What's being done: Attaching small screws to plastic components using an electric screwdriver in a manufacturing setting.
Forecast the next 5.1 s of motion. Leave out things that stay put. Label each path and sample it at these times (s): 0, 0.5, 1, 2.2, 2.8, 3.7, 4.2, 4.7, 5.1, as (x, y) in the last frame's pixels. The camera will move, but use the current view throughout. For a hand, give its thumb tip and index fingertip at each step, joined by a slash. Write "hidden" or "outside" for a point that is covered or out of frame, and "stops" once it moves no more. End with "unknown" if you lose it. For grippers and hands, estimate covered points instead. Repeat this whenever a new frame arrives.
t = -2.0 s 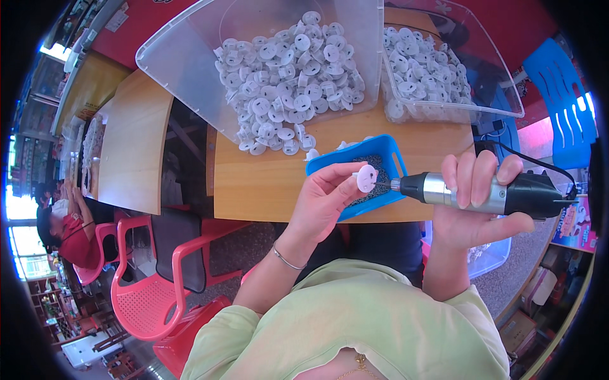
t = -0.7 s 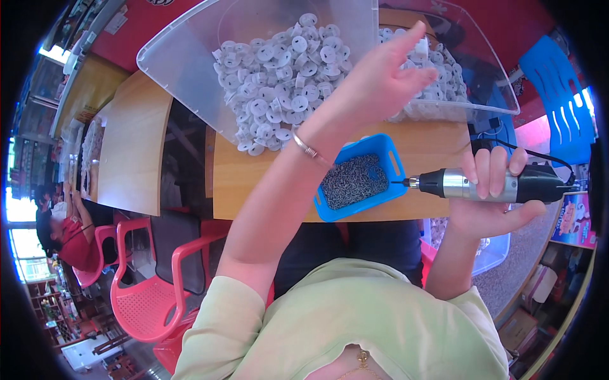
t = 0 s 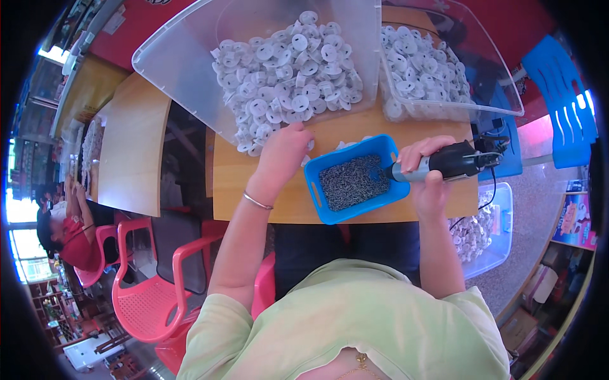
black and silver electric screwdriver: (438, 165) (438, 162) (470, 166) (477, 176) (479, 170) (480, 176) (481, 186) stops
white round plastic component: (309, 144) (300, 131) hidden hidden (352, 178) (356, 172) (363, 175) stops
left hand: (306, 147)/(312, 136) (303, 122)/(310, 120) (373, 178)/(376, 172) (367, 156)/(373, 169) (351, 154)/(368, 153) (340, 161)/(356, 150) (349, 165)/(359, 158) stops
right hand: (436, 174)/(432, 146) (441, 168)/(433, 143) (527, 178)/(488, 144) (541, 210)/(511, 156) (545, 199)/(511, 151) (551, 199)/(520, 155) (547, 214)/(515, 167) (545, 215)/(513, 168) (543, 225)/(512, 171)

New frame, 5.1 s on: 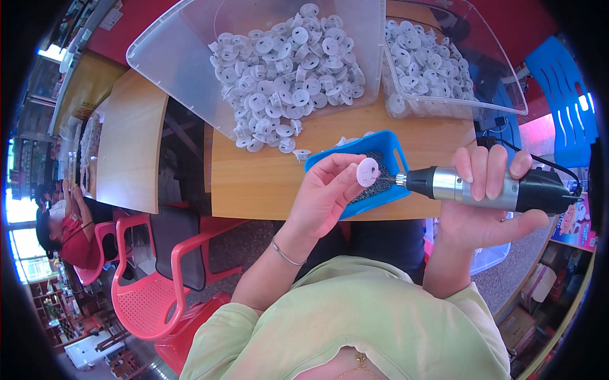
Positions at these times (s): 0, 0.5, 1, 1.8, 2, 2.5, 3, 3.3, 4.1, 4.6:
right hand: (548, 229)/(519, 173) (546, 252)/(520, 180) (546, 249)/(519, 178) (540, 245)/(514, 179) (538, 243)/(510, 178) (539, 238)/(512, 177) (551, 210)/(520, 162) (552, 212)/(522, 166) (550, 220)/(520, 165) (548, 227)/(519, 168)

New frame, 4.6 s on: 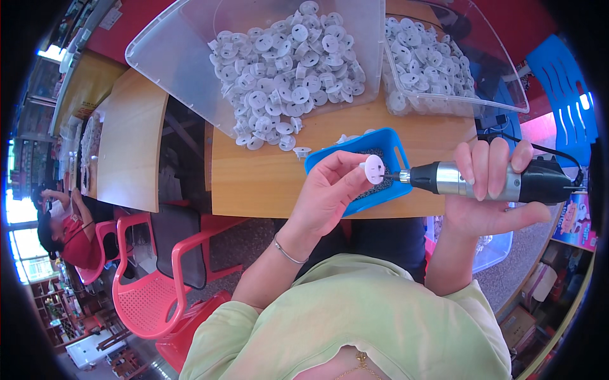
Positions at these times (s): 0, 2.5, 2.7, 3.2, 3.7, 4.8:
black and silver electric screwdriver: (488, 180) hidden hidden (497, 188) (504, 199) (490, 191)
white round plastic component: (374, 169) (364, 151) (364, 151) hidden hidden hidden
left hand: (365, 165)/(372, 156) (359, 142)/(376, 127) (355, 138)/(377, 126) (502, 109)/(513, 53) unknown

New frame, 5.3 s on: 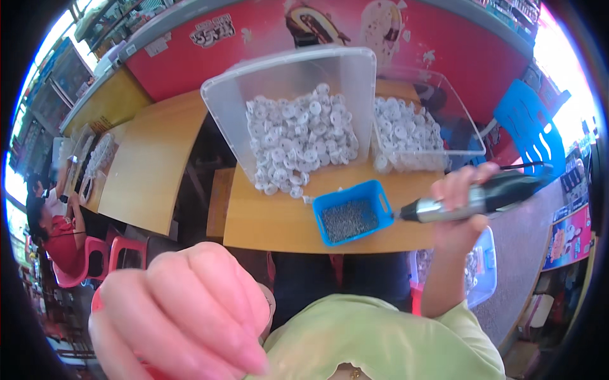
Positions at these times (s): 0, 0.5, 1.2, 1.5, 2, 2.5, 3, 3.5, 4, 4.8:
black and silver electric screwdriver: (469, 200) (457, 177) (447, 188) (431, 191) (411, 193) (418, 186) (436, 180) stops
left hand: outside outside/(414, 369) (469, 363)/(472, 347) (343, 203)/(347, 194) (313, 203)/(314, 196) (316, 194)/(322, 196) (368, 217)/(369, 206) (367, 214)/(370, 206) (367, 214)/(365, 210) (368, 217)/(366, 213)
right hand: (490, 225)/(483, 176) (491, 164)/(492, 153) (452, 174)/(462, 160) (446, 190)/(436, 172) (399, 194)/(412, 179) (412, 185)/(420, 171) (466, 169)/(452, 159) (469, 167)/(454, 156) (469, 175)/(454, 160) (463, 181)/(450, 166)

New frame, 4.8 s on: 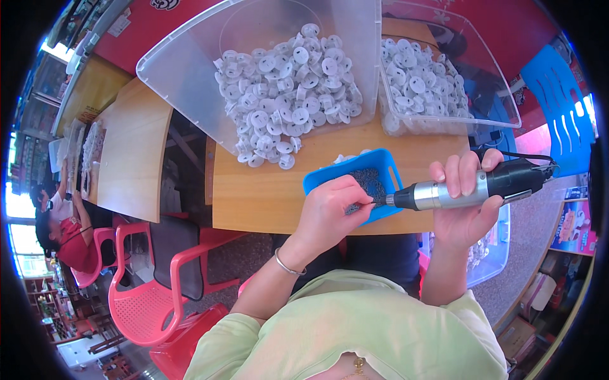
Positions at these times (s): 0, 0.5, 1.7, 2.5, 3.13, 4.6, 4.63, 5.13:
black and silver electric screwdriver: (470, 189) (465, 201) (468, 177) (484, 176) (483, 179) stops
white round plastic component: hidden hidden (340, 186) (359, 181) (367, 186) stops
small dark screw: (374, 201) (375, 211) (376, 194) (376, 188) (379, 179) stops
left hand: (370, 205)/(368, 200) (374, 214)/(374, 209) (358, 195)/(359, 161) (346, 171)/(364, 163) (358, 182)/(372, 168) (362, 184)/(374, 170) (363, 185)/(373, 170) (367, 187)/(376, 172)
right hand: (508, 202)/(490, 162) (492, 234)/(481, 179) (514, 178)/(492, 147) (537, 183)/(516, 150) (530, 194)/(511, 155) (524, 191)/(506, 149) (523, 191)/(506, 148) (525, 196)/(507, 157)

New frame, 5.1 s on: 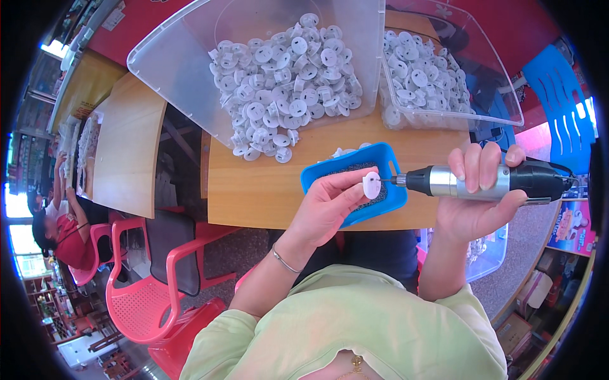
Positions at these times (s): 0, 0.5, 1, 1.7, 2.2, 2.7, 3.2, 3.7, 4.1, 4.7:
black and silver electric screwdriver: (485, 181) (484, 181) (487, 183) (493, 183) (492, 184) (493, 187) (504, 192) (477, 179) stops
white round plastic component: (371, 185) (372, 188) (374, 190) (375, 189) (376, 192) (377, 198) (367, 191) (365, 191) stops
left hand: (366, 183)/(376, 167) (367, 187)/(378, 170) (365, 186)/(379, 173) (367, 188)/(375, 176) (369, 189)/(377, 178) (367, 192)/(377, 186) (356, 186)/(365, 176) (363, 197)/(368, 182) (362, 198)/(365, 179) (359, 196)/(359, 176)
right hand: (531, 200)/(514, 158) (530, 195)/(512, 155) (539, 203)/(519, 159) (540, 194)/(523, 162) (536, 193)/(520, 162) (540, 210)/(523, 164) (559, 217)/(545, 172) (532, 162)/(502, 136) (529, 173)/(489, 130) (526, 179)/(490, 123)

